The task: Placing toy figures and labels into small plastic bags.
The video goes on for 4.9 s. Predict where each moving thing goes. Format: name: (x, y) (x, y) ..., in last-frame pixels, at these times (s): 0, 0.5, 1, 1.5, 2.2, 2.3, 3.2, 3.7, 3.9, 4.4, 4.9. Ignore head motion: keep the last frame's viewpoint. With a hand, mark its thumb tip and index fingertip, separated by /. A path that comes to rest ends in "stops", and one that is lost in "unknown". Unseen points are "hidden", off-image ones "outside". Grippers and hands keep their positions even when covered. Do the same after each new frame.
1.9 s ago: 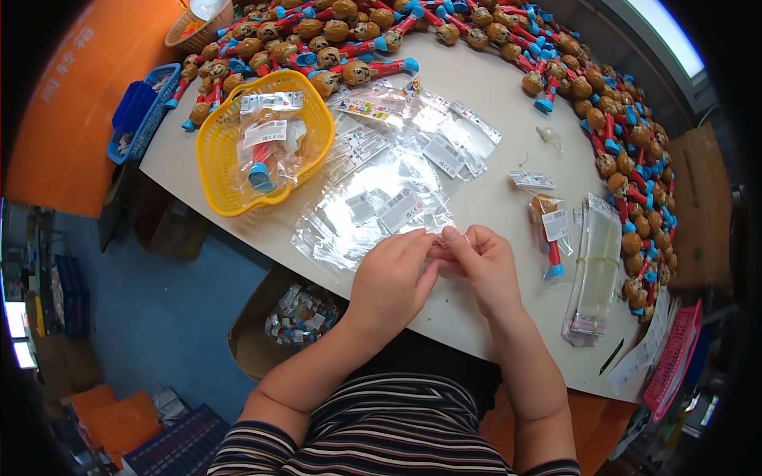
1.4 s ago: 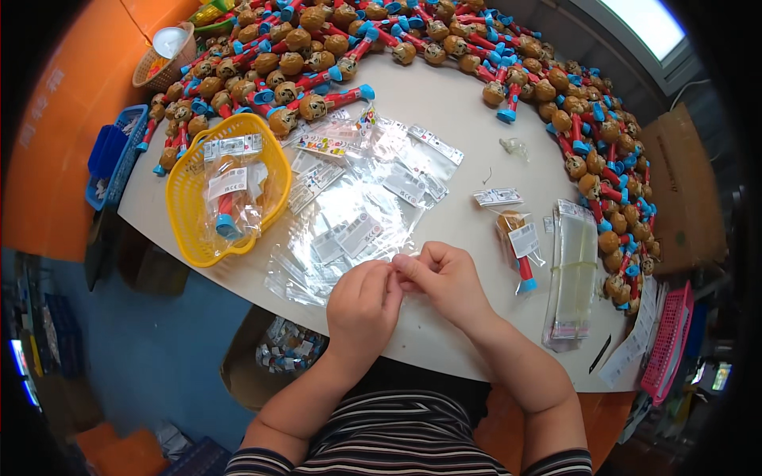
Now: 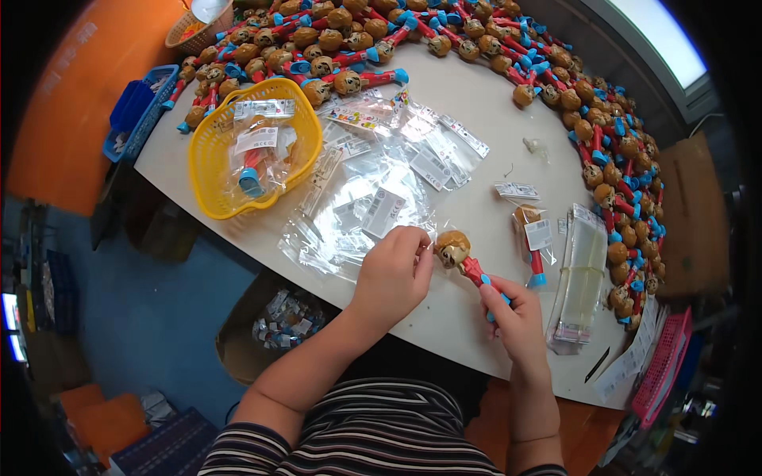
clear plastic bag with label: (381, 212) (398, 194) (454, 213) (447, 226) (464, 243) (464, 244) (457, 243) (456, 244) (456, 245) (465, 247) (455, 249)
red toy figure with brown head and blue base: (469, 268) (447, 289) (474, 279) (468, 274) (468, 248) (466, 249) (450, 246) (449, 246) (450, 247) (461, 248) (449, 250)
thin clear adhesive backing strip: hidden hidden hidden hidden hidden hidden hidden hidden (461, 309) (421, 307) hidden
left hand: (429, 250)/(427, 245) (433, 255)/(433, 247) (456, 268)/(456, 258) (464, 294)/(466, 282) (467, 320)/(474, 304) (465, 319)/(473, 302) (462, 331)/(467, 318) (464, 331)/(472, 318) (460, 334)/(475, 319) (373, 285)/(382, 287) (403, 330)/(426, 308)
right hand: (485, 288)/(476, 281) (459, 311)/(464, 287) (471, 300)/(485, 285) (463, 311)/(479, 292) (481, 301)/(498, 275) (484, 301)/(498, 277) (481, 323)/(473, 315) (485, 311)/(474, 313) (484, 312)/(476, 316) (486, 309)/(477, 316) (493, 321)/(494, 309)

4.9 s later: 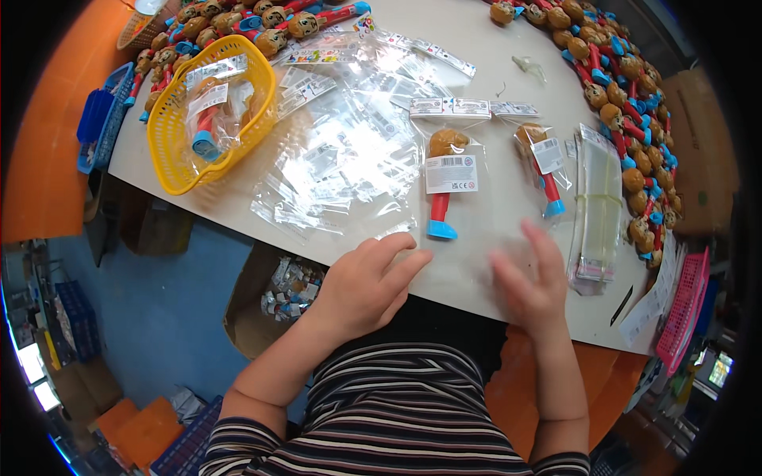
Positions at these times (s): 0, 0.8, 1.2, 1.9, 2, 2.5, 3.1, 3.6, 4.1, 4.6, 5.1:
clear plastic bag with label: (451, 181) (463, 188) (464, 188) (485, 192) (483, 191) (478, 215) (434, 209) (426, 231) (421, 227) (414, 225) (438, 209)
red toy figure with brown head and blue base: (444, 183) (457, 192) (457, 193) (479, 196) (477, 196) (471, 221) (433, 225) (432, 240) (428, 236) (424, 238) (438, 222)
left hand: (405, 282)/(426, 253) (431, 268)/(433, 259) (435, 273)/(432, 259) (450, 250)/(440, 250) (448, 247)/(435, 247) (453, 287)/(443, 245) (428, 182)/(421, 167) (390, 198)/(416, 173) (349, 207)/(404, 169) (357, 194)/(404, 169) (438, 206)/(439, 177)
right hand: (506, 261)/(506, 246) (498, 266)/(493, 260) (493, 271)/(488, 269) (501, 263)/(495, 269) (503, 261)/(495, 265) (487, 266)/(507, 227) (463, 306)/(501, 261) (451, 295)/(464, 267) (451, 281)/(463, 255) (474, 264)/(471, 210) (469, 251)/(448, 229)

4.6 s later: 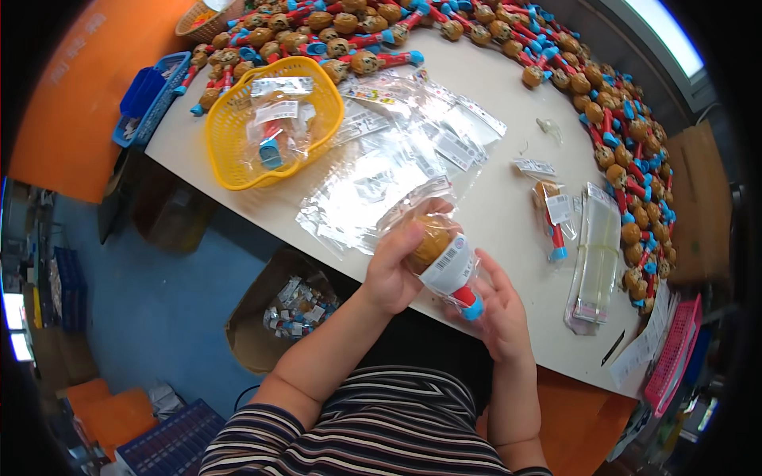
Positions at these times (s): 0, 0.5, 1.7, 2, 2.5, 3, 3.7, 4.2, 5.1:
clear plastic bag with label: (441, 256) (464, 244) (565, 207) (572, 210) (546, 171) (290, 296) hidden hidden hidden
red toy figure with brown head and blue base: (448, 268) (463, 255) (564, 212) (571, 215) (547, 183) (292, 298) hidden hidden hidden
bagged red toy figure: (552, 215) (552, 215) (541, 210) (549, 211) (583, 185) (284, 314) hidden hidden hidden
bunch of bagged toy figures: (277, 121) (277, 121) (278, 114) (281, 113) (174, 139) (252, 309) hidden hidden hidden
left hand: (404, 221)/(441, 206) (468, 240)/(469, 217) (297, 103)/(230, 103) (286, 136)/(251, 124) (149, 155)/(161, 135) (252, 326)/(243, 312) (219, 94)/(226, 91) (361, 172)/(346, 127) (347, 170)/(308, 139)
right hand: (490, 292)/(489, 250) (485, 282)/(467, 263) (542, 244)/(574, 232) (552, 240)/(574, 235) (552, 233)/(564, 210) (297, 326)/(316, 305) outside (487, 187)/(494, 178) (479, 171)/(488, 144)

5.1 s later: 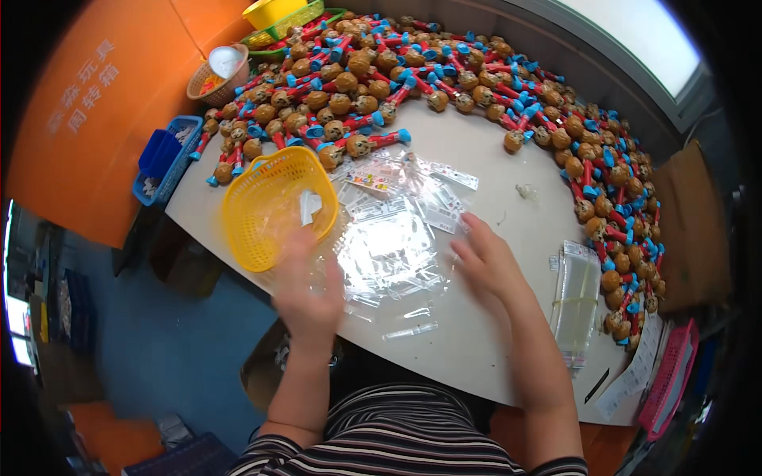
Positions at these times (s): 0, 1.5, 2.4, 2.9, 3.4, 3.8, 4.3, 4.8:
red toy figure with brown head and blue base: (520, 129) (522, 137) (479, 279) (472, 298) (467, 303) (460, 324) (467, 316) (455, 312)
clear plastic bag with label: hidden (392, 245) (406, 265) (401, 263) (393, 263) (392, 270) (403, 265) (421, 261)
left hand: (338, 259)/(306, 234) (412, 319)/(416, 281) (442, 318)/(438, 295) (434, 317)/(430, 299) (421, 308)/(425, 299) (425, 302)/(423, 295) (434, 304)/(436, 297) (447, 313)/(451, 303)
right hand: (456, 245)/(465, 216) (520, 142)/(522, 127) (450, 286)/(463, 274) (441, 306)/(457, 300) (475, 318)/(484, 287) (468, 344)/(469, 323) (469, 336)/(467, 321) (460, 337)/(470, 317)

